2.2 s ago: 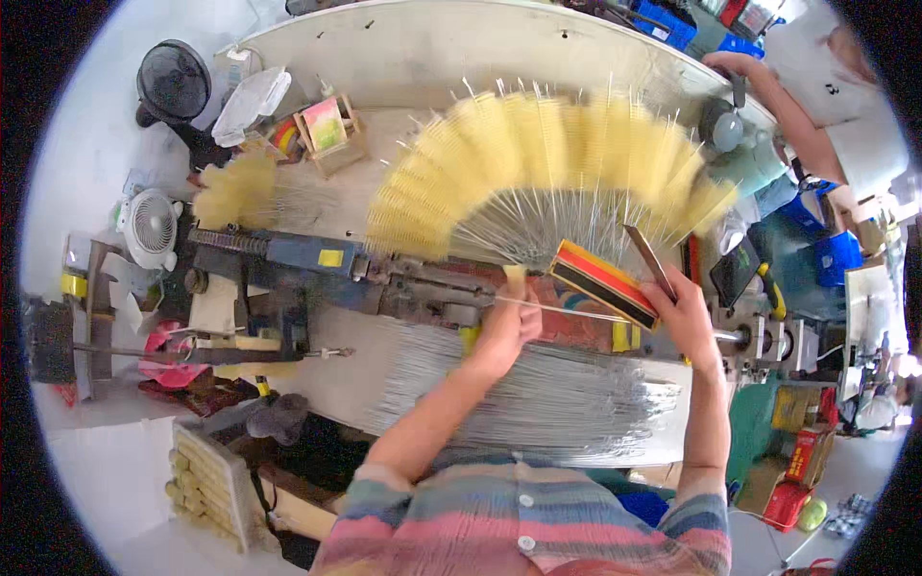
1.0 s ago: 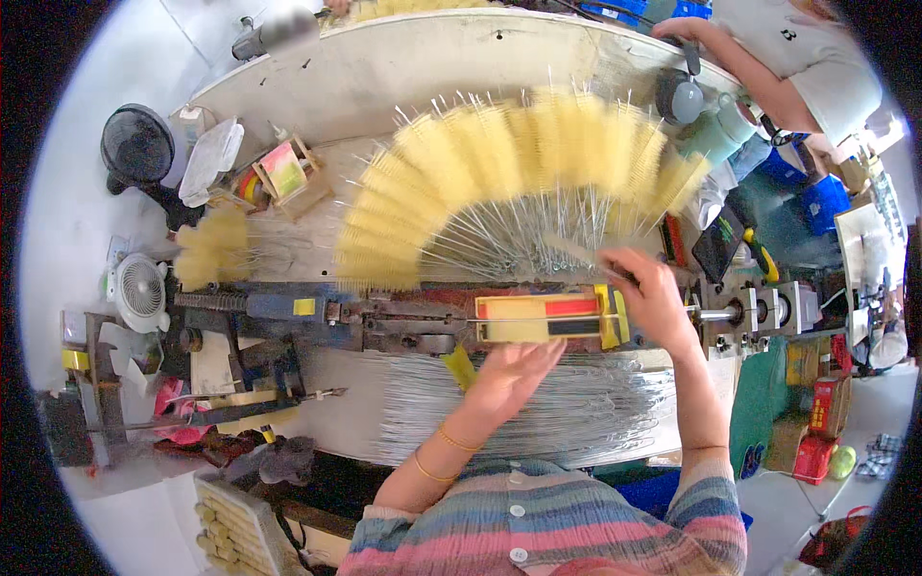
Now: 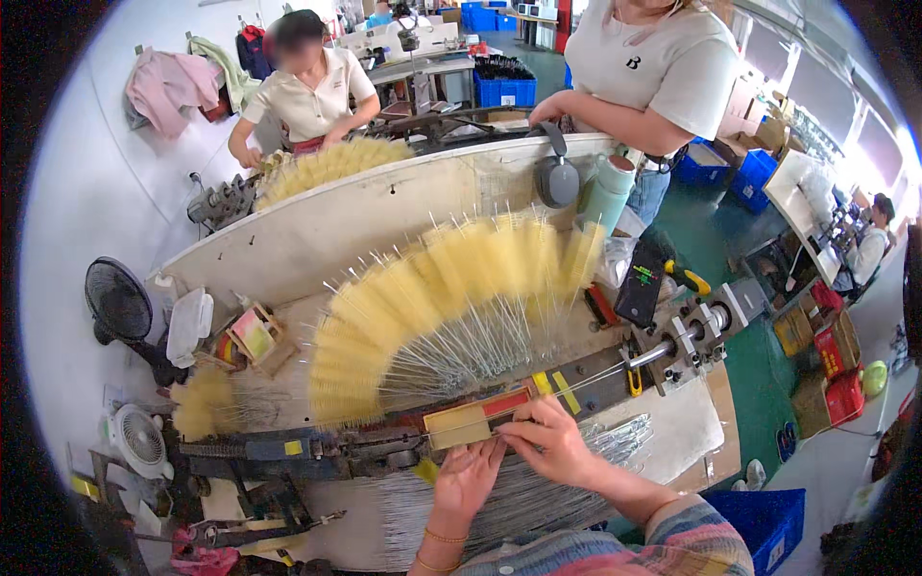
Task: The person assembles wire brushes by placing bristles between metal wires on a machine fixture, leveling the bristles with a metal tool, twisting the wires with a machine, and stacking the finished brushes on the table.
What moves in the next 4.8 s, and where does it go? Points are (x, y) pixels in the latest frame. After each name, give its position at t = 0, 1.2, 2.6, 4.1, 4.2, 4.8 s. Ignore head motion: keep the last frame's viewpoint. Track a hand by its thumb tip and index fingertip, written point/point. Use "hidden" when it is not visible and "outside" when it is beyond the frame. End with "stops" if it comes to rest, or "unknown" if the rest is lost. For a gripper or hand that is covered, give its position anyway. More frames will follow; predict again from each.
flat metal leveling blade: (501, 428) (498, 173) (495, 417) (522, 412) (520, 414) (544, 470)
wooden tray with red and black stripes: (480, 416) (472, 419) (478, 421) (483, 422) (484, 423) (508, 413)
yellow brush bristles: (458, 426) (442, 428) (482, 423) (491, 425) (492, 426) (513, 420)
left hand: (466, 458)/(472, 417) (448, 459)/(447, 419) (479, 454)/(470, 407) (441, 424)/(446, 399) (443, 425)/(447, 401) (464, 500)/(459, 495)
right hand: (511, 437)/(504, 427) (542, 208)/(548, 193) (552, 410)/(526, 398) (572, 458)/(545, 421) (572, 466)/(538, 423) (560, 473)/(548, 452)

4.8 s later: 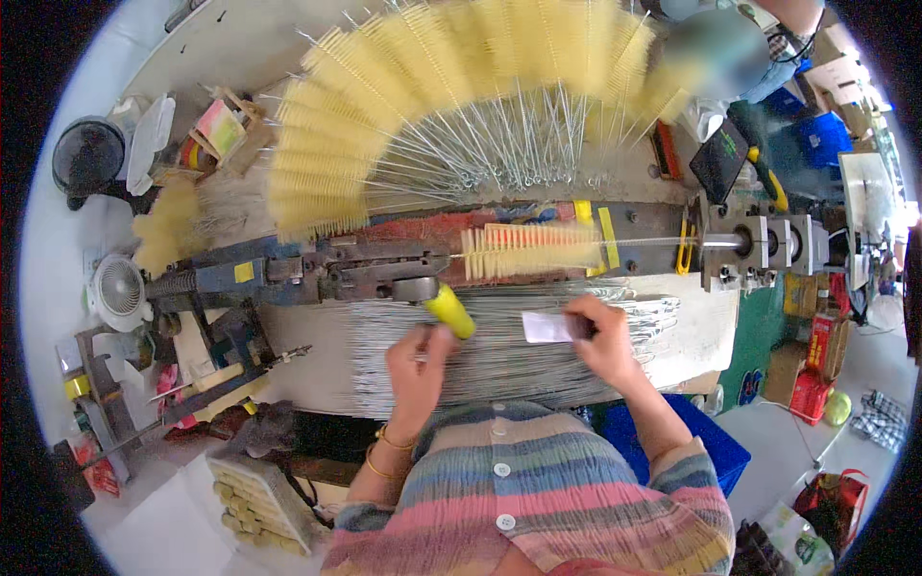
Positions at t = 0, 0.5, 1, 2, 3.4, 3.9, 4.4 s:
flat metal leveling blade: (553, 327) (369, 394) (566, 163) (596, 245) (493, 380) (553, 242) (545, 237)
wooden tray with red and black stripes: (530, 240) (530, 240) (530, 240) (530, 240) (530, 240) (550, 243) (528, 246)
yellow clamp lever handle: (451, 311) (363, 320) (413, 314) stops
yellow brush bristles: (530, 252) (530, 252) (511, 69) hidden hidden hidden hidden
folded metal wire: (576, 246) (576, 246) (540, 110) hidden hidden hidden hidden
folded metal wire: hidden hidden hidden (586, 292) (554, 244) stops
left hand: (451, 342)/(446, 332) (507, 371)/(510, 325) (530, 343)/(539, 332) (517, 334)/(514, 334) (419, 348)/(401, 319) (264, 387)/(239, 395) (237, 433)/(223, 440)
right hand: (571, 335)/(565, 306) (399, 413)/(351, 364) (572, 175)/(562, 130) (646, 243)/(642, 242) (505, 318)/(468, 282) (579, 239)/(573, 224) (578, 248)/(578, 225)

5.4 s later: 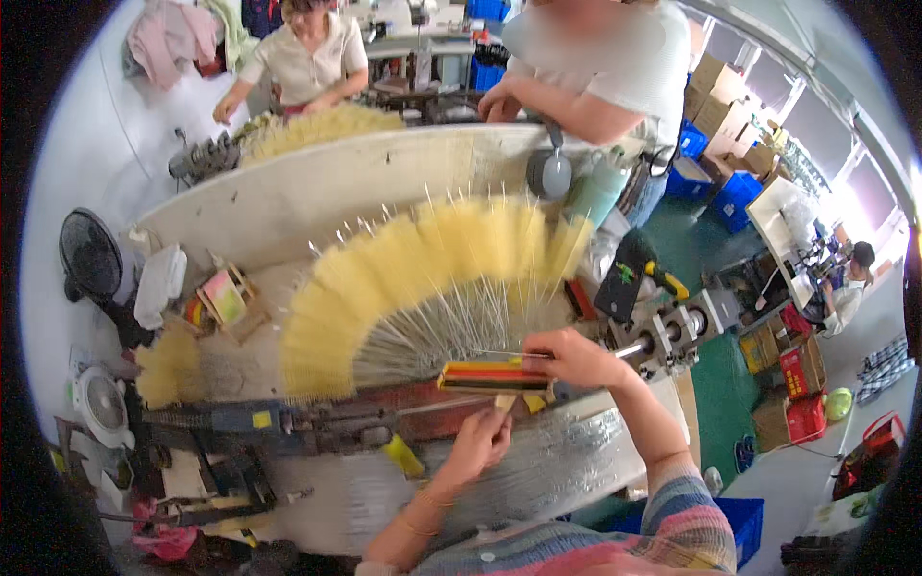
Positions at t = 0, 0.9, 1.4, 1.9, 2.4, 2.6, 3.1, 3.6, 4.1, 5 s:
flat metal leveling blade: (511, 354) (493, 364) (465, 419) (509, 398) (476, 402) (448, 408) (468, 402) (519, 418) (510, 376) (441, 446)
wooden tray with red and black stripes: (494, 377) (464, 406) (457, 403) (464, 408) (460, 403) (458, 408) (460, 404) (460, 406) (467, 409) (479, 402)
yellow clamp lever handle: (403, 455) (403, 455) (403, 455) (403, 455) (403, 455) (403, 455) (403, 455) (403, 455) (403, 455) (436, 463)
yellow brush bristles: (504, 402) (449, 410) (445, 407) (445, 417) (440, 411) (447, 414) (461, 409) (465, 411) (471, 410) (491, 407)
left hand: (495, 422)/(497, 436) (455, 433)/(479, 422) (462, 441)/(464, 400) (492, 442)/(465, 398) (460, 453)/(452, 398) (460, 456)/(445, 393) (460, 447)/(444, 389) (448, 433)/(435, 389) (436, 408)/(442, 386) (390, 502)/(385, 492)
right hand: (528, 366)/(531, 358) (506, 377)/(500, 370) (503, 419)/(497, 397) (557, 394)/(546, 384) (517, 410)/(509, 396) (502, 413)/(481, 400) (523, 402)/(504, 388) (547, 421)/(529, 407) (562, 426)/(541, 388) (450, 460)/(442, 446)

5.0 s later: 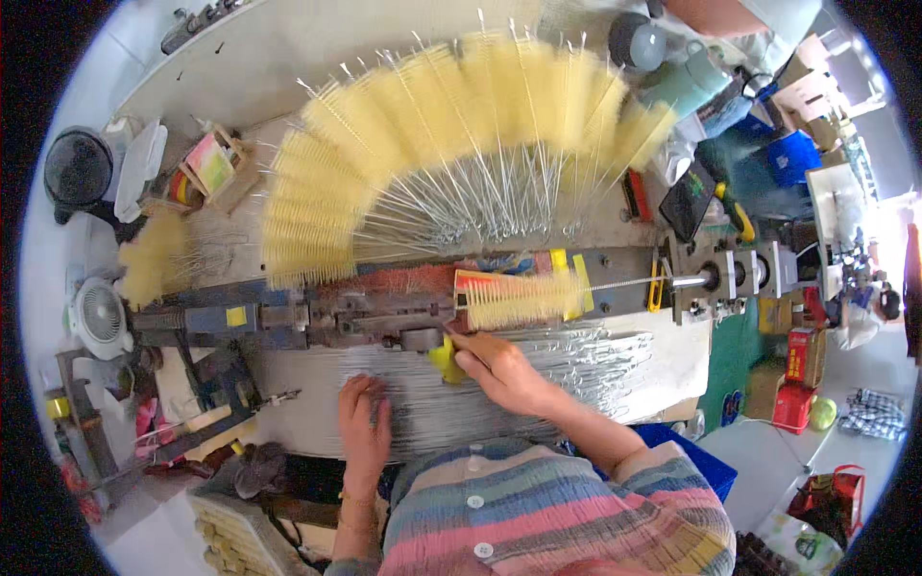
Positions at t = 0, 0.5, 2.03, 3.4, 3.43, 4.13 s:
flat metal leveling blade: (455, 337) (382, 426) (586, 316) (513, 111) (513, 103) (543, 333)
yellow clamp lever handle: (447, 359) (357, 365) (407, 362) stops
folded metal wire: hidden hidden (578, 361) (528, 316) stops
left hand: (386, 396)/(381, 384) (298, 395)/(300, 386) (518, 386)/(517, 378) (429, 396)/(398, 367) (426, 400)/(393, 371) (209, 454)/(197, 458)
right hand: (464, 358)/(456, 337) (420, 447)/(380, 399) (615, 307)/(615, 302) (540, 129)/(530, 87) (536, 129)/(526, 87) (561, 327)/(548, 304)

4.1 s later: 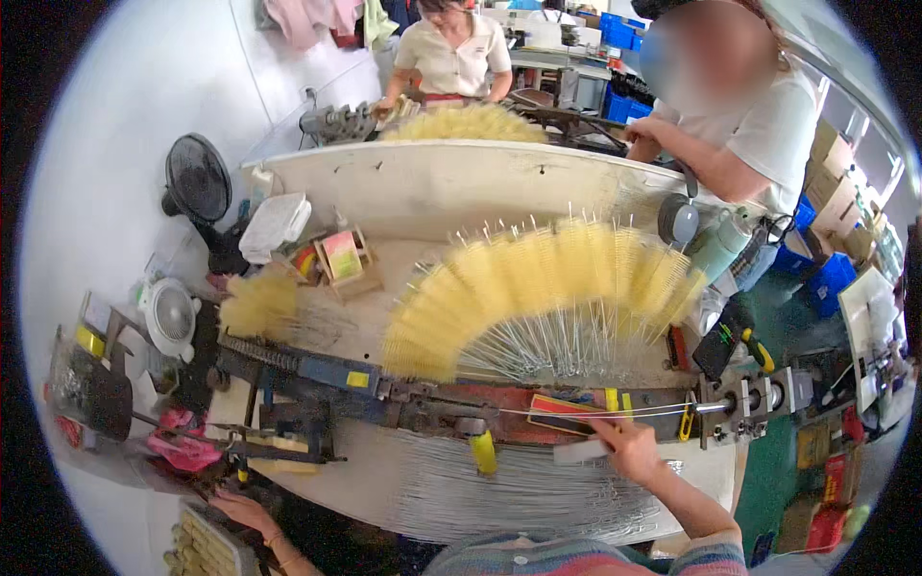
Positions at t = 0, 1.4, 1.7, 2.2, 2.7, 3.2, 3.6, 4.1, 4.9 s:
flat metal leveling blade: (582, 452) (600, 375) (585, 397) (592, 369) (502, 407) (563, 434) (548, 417) (542, 414) (542, 411)
wooden tray with red and black stripes: (568, 415) (581, 399) (557, 397) (546, 416) (576, 425) (550, 412) stops
yellow brush bristles: hidden (569, 424) (539, 405) (524, 421) (566, 430) (533, 418) stops
left hand: (235, 492)/(219, 490) (552, 433)/(551, 447) (540, 414)/(556, 423) (535, 429)/(552, 417) (538, 410)/(569, 403) (538, 445)/(548, 416) (546, 444)/(547, 417) (540, 446)/(547, 404) (541, 446)/(547, 402)
right hand: (597, 448)/(588, 429) (620, 394)/(621, 386) (611, 401)/(604, 385) (604, 385)/(604, 370) (527, 409)/(527, 396) (595, 437)/(593, 420) (597, 420)/(586, 406) stops

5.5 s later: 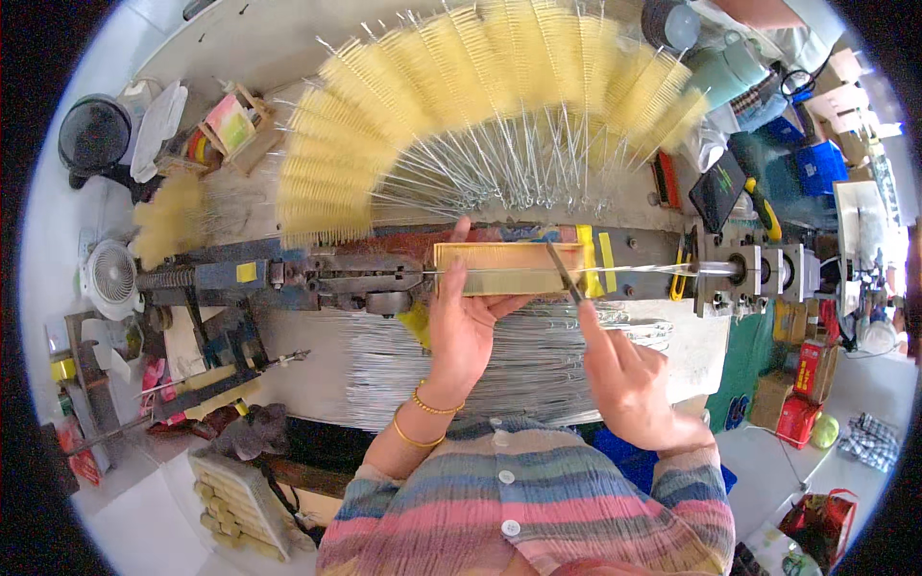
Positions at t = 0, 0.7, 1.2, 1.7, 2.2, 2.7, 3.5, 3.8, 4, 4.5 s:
flat metal leveling blade: (563, 274) (509, 342) (370, 390) (614, 185) (540, 338) (608, 312) (617, 280) (620, 266) (537, 367) (442, 276)
yellow clamp lever handle: (415, 320) (415, 320) (357, 331) (422, 320) (422, 320) (422, 320) (422, 320) (422, 320) (422, 320) (385, 325)
yellow brush bristles: (509, 271) (517, 275) (517, 275) (590, 90) hidden hidden hidden hidden hidden hidden
folded metal wire: (559, 269) (559, 269) (559, 269) (601, 149) hidden hidden hidden hidden hidden hidden
folded metal wire: hidden hidden hidden hidden hidden (575, 326) (633, 274) (593, 313) (630, 296) (580, 265)
left hand: (456, 255)/(468, 219) (454, 359)/(460, 358) (272, 414)/(242, 386) (335, 423)/(272, 379) (505, 351)/(503, 342) (512, 346)/(510, 326) (559, 322)/(564, 300) (523, 353)/(523, 355) (496, 352)/(501, 347) (442, 313)/(464, 332)
right hand: (601, 354)/(593, 299) (525, 338)/(526, 314) (407, 409)/(370, 354) (617, 199)/(630, 163) (574, 350)/(573, 325) (605, 332)/(610, 323) (712, 225)/(715, 227) (651, 254)/(653, 255) (576, 326)/(570, 321) (469, 276)/(451, 263)

